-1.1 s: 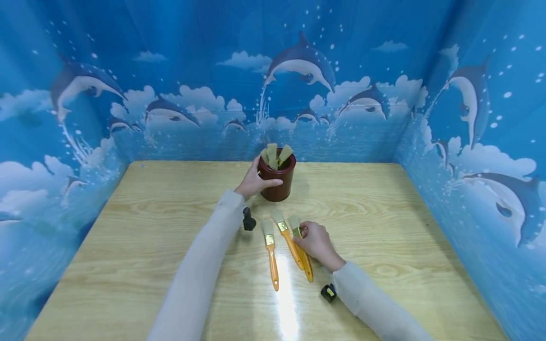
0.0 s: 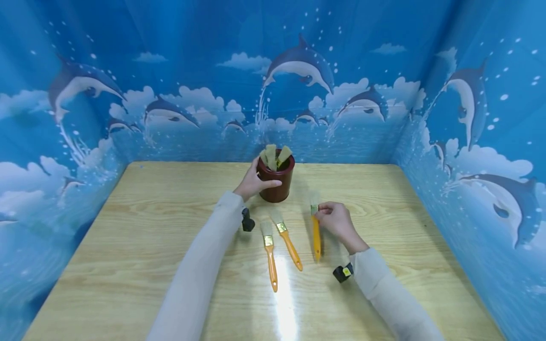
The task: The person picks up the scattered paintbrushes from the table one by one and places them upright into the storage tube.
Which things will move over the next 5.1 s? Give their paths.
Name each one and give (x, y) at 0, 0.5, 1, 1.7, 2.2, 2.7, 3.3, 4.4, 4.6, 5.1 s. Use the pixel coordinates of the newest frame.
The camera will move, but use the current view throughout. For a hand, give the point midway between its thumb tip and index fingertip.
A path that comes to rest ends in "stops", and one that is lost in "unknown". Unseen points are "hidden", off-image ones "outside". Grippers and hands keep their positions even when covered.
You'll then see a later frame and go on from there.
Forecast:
orange-handled paintbrush: (316, 224) (317, 207) (315, 186) (309, 152) (301, 140) (294, 150) hidden hidden hidden hidden
right hand: (315, 211) (317, 196) (316, 177) (313, 145) (303, 135) (297, 143) (300, 174) (282, 226) stops

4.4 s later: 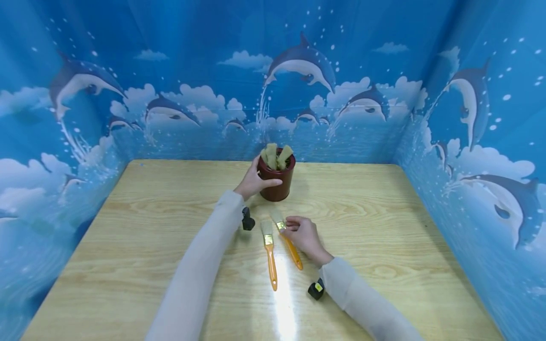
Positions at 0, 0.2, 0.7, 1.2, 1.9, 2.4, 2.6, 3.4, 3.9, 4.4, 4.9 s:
orange-handled paintbrush: (287, 238) (286, 239) (288, 238) (291, 237) (306, 221) (314, 202) (315, 200) (319, 160) (313, 138) (298, 139) (292, 149)
right hand: (282, 225) (281, 227) (281, 229) (285, 228) (305, 210) (314, 194) (316, 188) (322, 155) (315, 134) (299, 134) (293, 143)

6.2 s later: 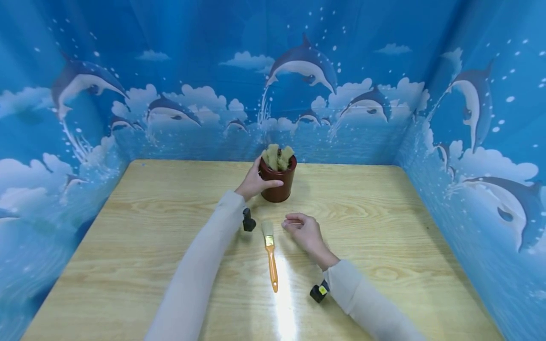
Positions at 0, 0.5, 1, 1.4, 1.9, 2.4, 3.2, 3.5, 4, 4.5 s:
orange-handled paintbrush: (271, 255) (271, 254) (274, 253) (278, 253) (286, 242) (300, 216) (312, 175) (313, 161) (310, 146) (293, 158)
right hand: (283, 221) (269, 236) (268, 240) (270, 242) (280, 231) (298, 202) (316, 167) (318, 152) (312, 139) (298, 145)

